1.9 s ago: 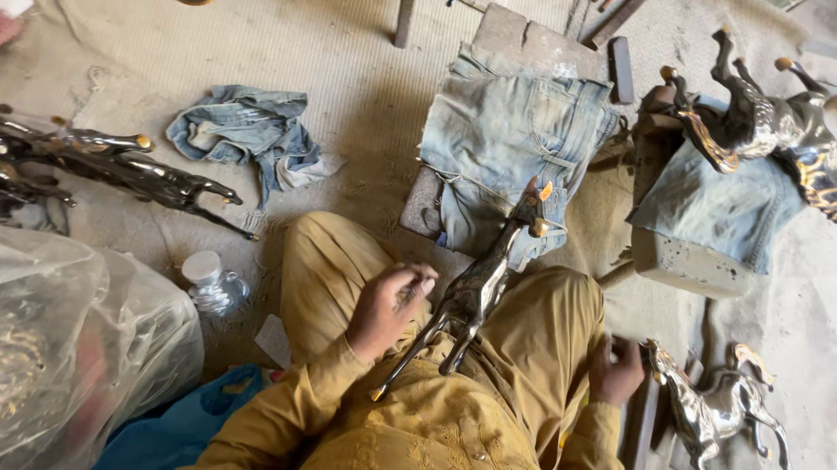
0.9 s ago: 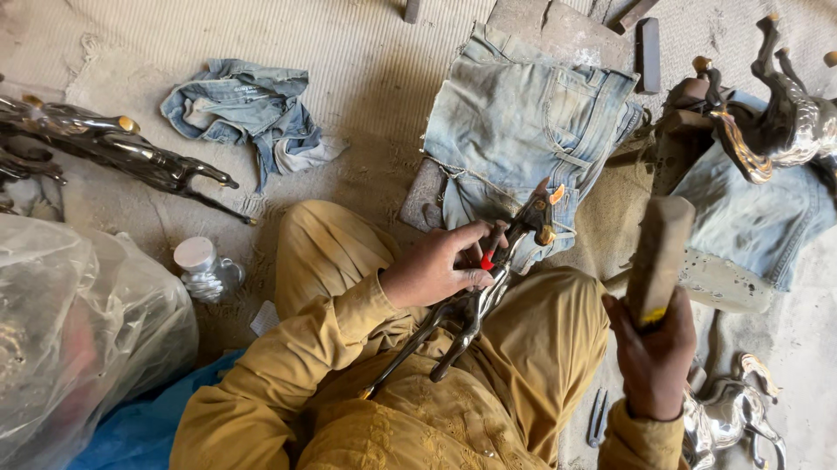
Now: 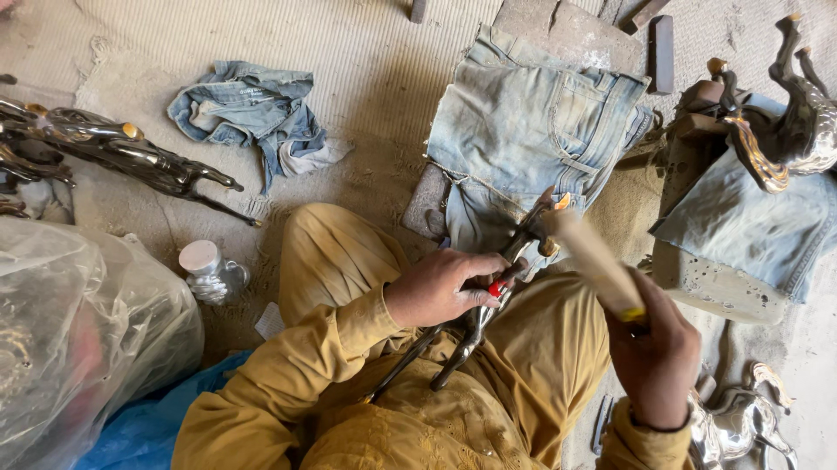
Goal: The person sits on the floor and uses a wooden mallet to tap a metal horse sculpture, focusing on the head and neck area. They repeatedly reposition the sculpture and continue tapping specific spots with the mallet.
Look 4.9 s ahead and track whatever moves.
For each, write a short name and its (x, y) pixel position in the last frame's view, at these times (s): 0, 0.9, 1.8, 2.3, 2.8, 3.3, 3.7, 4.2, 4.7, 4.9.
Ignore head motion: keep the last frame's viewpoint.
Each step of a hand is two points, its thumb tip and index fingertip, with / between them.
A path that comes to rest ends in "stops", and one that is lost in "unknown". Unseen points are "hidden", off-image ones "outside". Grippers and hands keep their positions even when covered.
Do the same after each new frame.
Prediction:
wooden mallet stick with yellow mark: (599, 268) (582, 312) (648, 297) (584, 301) (574, 300) (568, 307) (571, 325) (564, 312) (561, 308) (555, 308)
small metal chisel with red band: (501, 283) (486, 310) (500, 289) (503, 294) (498, 297) (493, 300) (488, 306) stops
left hand: (499, 308)/(509, 277) (487, 321)/(500, 304) (498, 312)/(531, 279) (498, 312)/(531, 279) (495, 313)/(523, 283) (494, 315)/(514, 285) (490, 316)/(512, 293) (488, 316)/(507, 297) (489, 319)/(505, 300) (490, 319)/(500, 298)
right hand: (605, 298)/(629, 267) (602, 317)/(609, 292) (601, 317)/(626, 305) (596, 320)/(609, 305) (609, 324)/(612, 310) (602, 328)/(606, 318) (604, 336)/(611, 315) (609, 338)/(611, 310) (604, 325)/(606, 306) (603, 331)/(601, 309)

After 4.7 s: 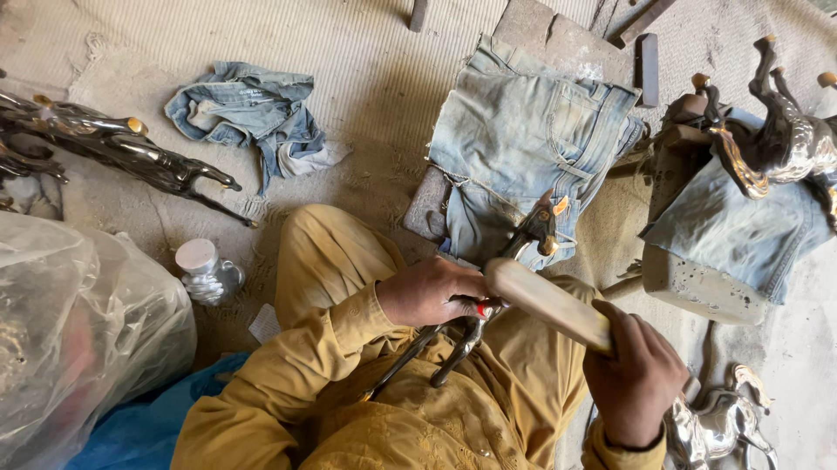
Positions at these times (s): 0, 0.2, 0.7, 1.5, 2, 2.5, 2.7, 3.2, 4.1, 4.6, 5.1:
wooden mallet stick with yellow mark: (557, 308) (551, 309) (549, 314) (545, 244) (549, 232) (570, 217) (553, 233) (569, 226) (588, 265) (585, 276) (551, 292)
small metal chisel with red band: (481, 308) (482, 307) (480, 313) (482, 271) (483, 273) (483, 276) (482, 278) (482, 285) (476, 300) stops
left hand: (488, 319)/(503, 300) (488, 319)/(498, 298) (484, 320)/(496, 300) (493, 294)/(487, 263) (492, 295)/(491, 253) (491, 297)/(490, 260) (491, 297)/(491, 262) (491, 302)/(492, 275) (483, 308)/(482, 289) stops
right hand: (598, 325)/(600, 307) (597, 331)/(595, 309) (597, 327)/(595, 313) (600, 251)/(592, 238) (602, 246)/(602, 235) (605, 251)/(596, 241) (607, 259)/(604, 253) (606, 259)/(600, 250) (605, 280)/(617, 255) (600, 279)/(609, 265) (597, 300)/(593, 281)

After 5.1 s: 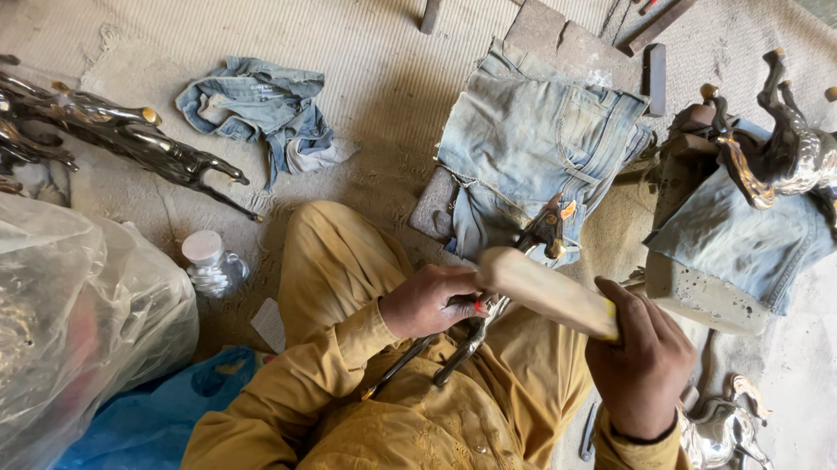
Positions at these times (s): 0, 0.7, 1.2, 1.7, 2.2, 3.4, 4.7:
wooden mallet stick with yellow mark: (555, 295) (582, 242) (559, 248) (555, 265) (559, 259) (566, 267) (561, 280)
small metal chisel with red band: (479, 305) (480, 273) (480, 275) (480, 275) (481, 279) (479, 275) (487, 285)
left hand: (485, 312)/(488, 296) (492, 294)/(487, 267) (492, 291)/(484, 272) (490, 293)/(482, 273) (491, 297)/(483, 277) (492, 300)/(492, 270) (493, 305)/(502, 276)
right hand: (601, 304)/(597, 285) (598, 312)/(625, 277) (583, 311)/(595, 283) (588, 300)/(603, 273) (595, 298)/(610, 276) (597, 319)/(618, 298) (597, 321)/(618, 305)

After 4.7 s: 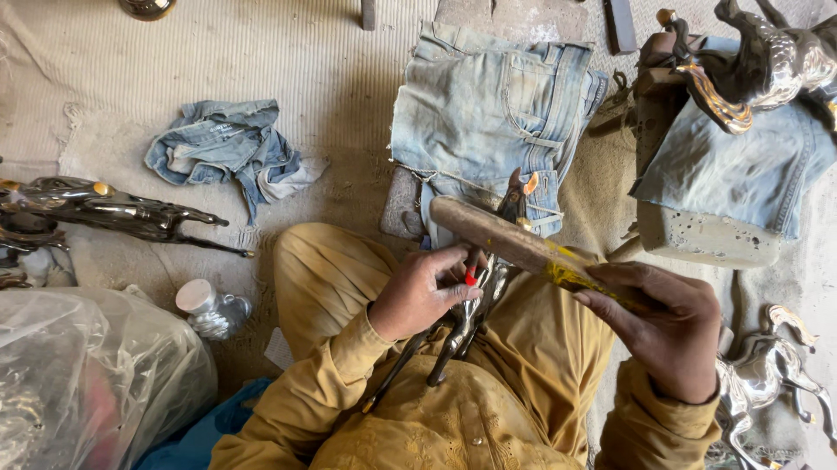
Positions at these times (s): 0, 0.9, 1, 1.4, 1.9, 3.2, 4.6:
wooden mallet stick with yellow mark: (539, 255) (540, 255) (547, 235) (544, 253) (551, 245) (517, 253) (530, 254)
left hand: (481, 293)/(483, 262) (482, 295)/(478, 270) (482, 295)/(477, 268) (483, 296)/(479, 268) (485, 301)/(480, 275) (475, 285)/(461, 269) (480, 290)/(472, 270)
right hand: (583, 289)/(602, 268) (589, 287)/(607, 270) (598, 280)/(615, 266) (596, 288)/(613, 275) (590, 286)/(609, 268) (563, 313)/(582, 287) (571, 312)/(590, 291)

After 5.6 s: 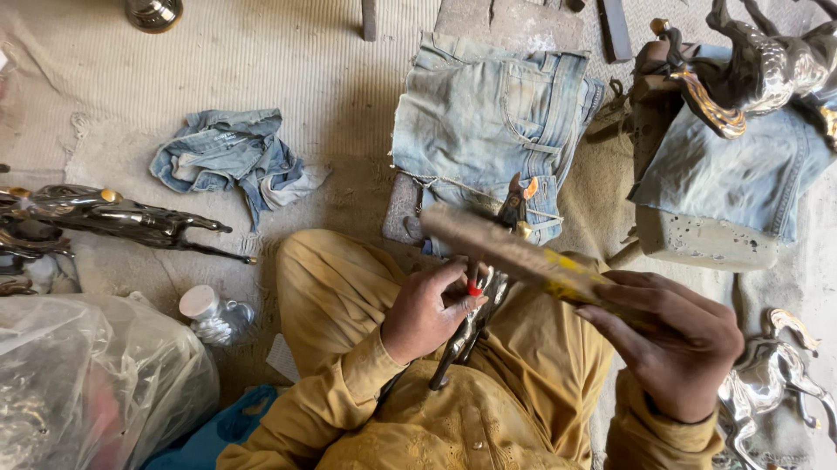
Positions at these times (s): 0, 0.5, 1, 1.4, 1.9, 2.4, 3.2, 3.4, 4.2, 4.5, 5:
dark metal horse sculpture with gold ears: (487, 292) (487, 292) (487, 292) (487, 292) (487, 292) (487, 292) (487, 292) (487, 292) (487, 292) (468, 302) (468, 296)
wooden mallet stick with yellow mark: (539, 266) (541, 249) (551, 256) (533, 268) (527, 269) (513, 254) (526, 240) (521, 261) (510, 265) (497, 268) (537, 248)
small metal chisel with red band: (472, 283) (474, 284) (459, 279) (462, 288) (471, 293) (466, 279) (469, 283) (468, 285) (418, 270) (427, 292) (442, 310)
left hand: (484, 297)/(483, 270) (484, 302)/(484, 271) (477, 299)/(468, 271) (476, 303)/(468, 280) (480, 304)/(472, 290) (483, 297)/(471, 273) (484, 303)/(475, 282) (483, 303)/(472, 284) (434, 279)/(433, 276) (439, 302)/(442, 296) (450, 322)/(448, 318)
right hand: (589, 301)/(610, 286) (589, 303)/(612, 288) (593, 301)/(613, 284) (585, 317)/(603, 292) (588, 301)/(608, 282) (572, 279)/(586, 256) (596, 274)/(611, 262) (577, 290)/(596, 267) (529, 325)/(547, 285) (487, 330)/(500, 310) (505, 308)/(515, 277)

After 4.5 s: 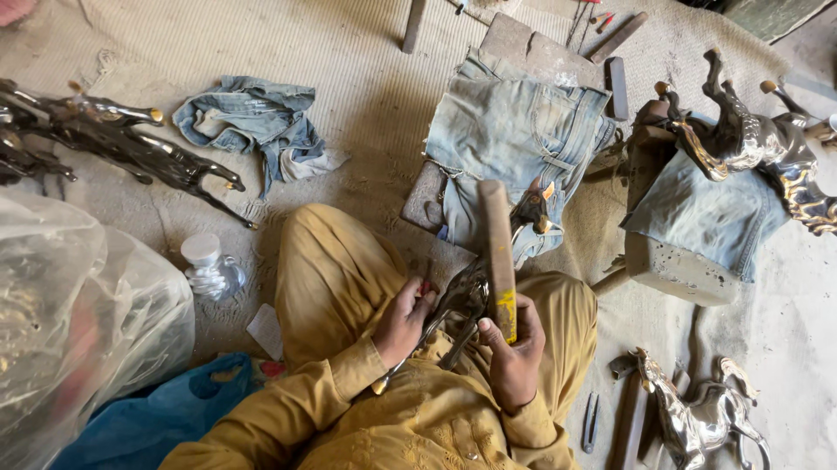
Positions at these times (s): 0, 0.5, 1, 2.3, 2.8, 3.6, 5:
dark metal horse sculpture with gold ears: (471, 290) (476, 280) (488, 276) (482, 251) stops
wooden mallet stick with yellow mark: (500, 266) (540, 253) (563, 253) (600, 295) (647, 295) (630, 299) (609, 311)
small metal chisel with red band: (425, 283) (440, 301) (469, 319) hidden (514, 265) (529, 276) (517, 286)
left hand: (435, 294)/(439, 290) (445, 312)/(443, 309) (475, 321)/(473, 313) (567, 433)/(644, 444) (509, 282)/(516, 263) (523, 302)/(553, 267) (516, 307)/(531, 282)
right hand: (481, 323)/(495, 306) (502, 304)/(514, 278) (526, 305)/(530, 283) (562, 317)/(579, 313) (576, 330)/(585, 322) (632, 345)/(647, 327) (645, 350)/(666, 334)

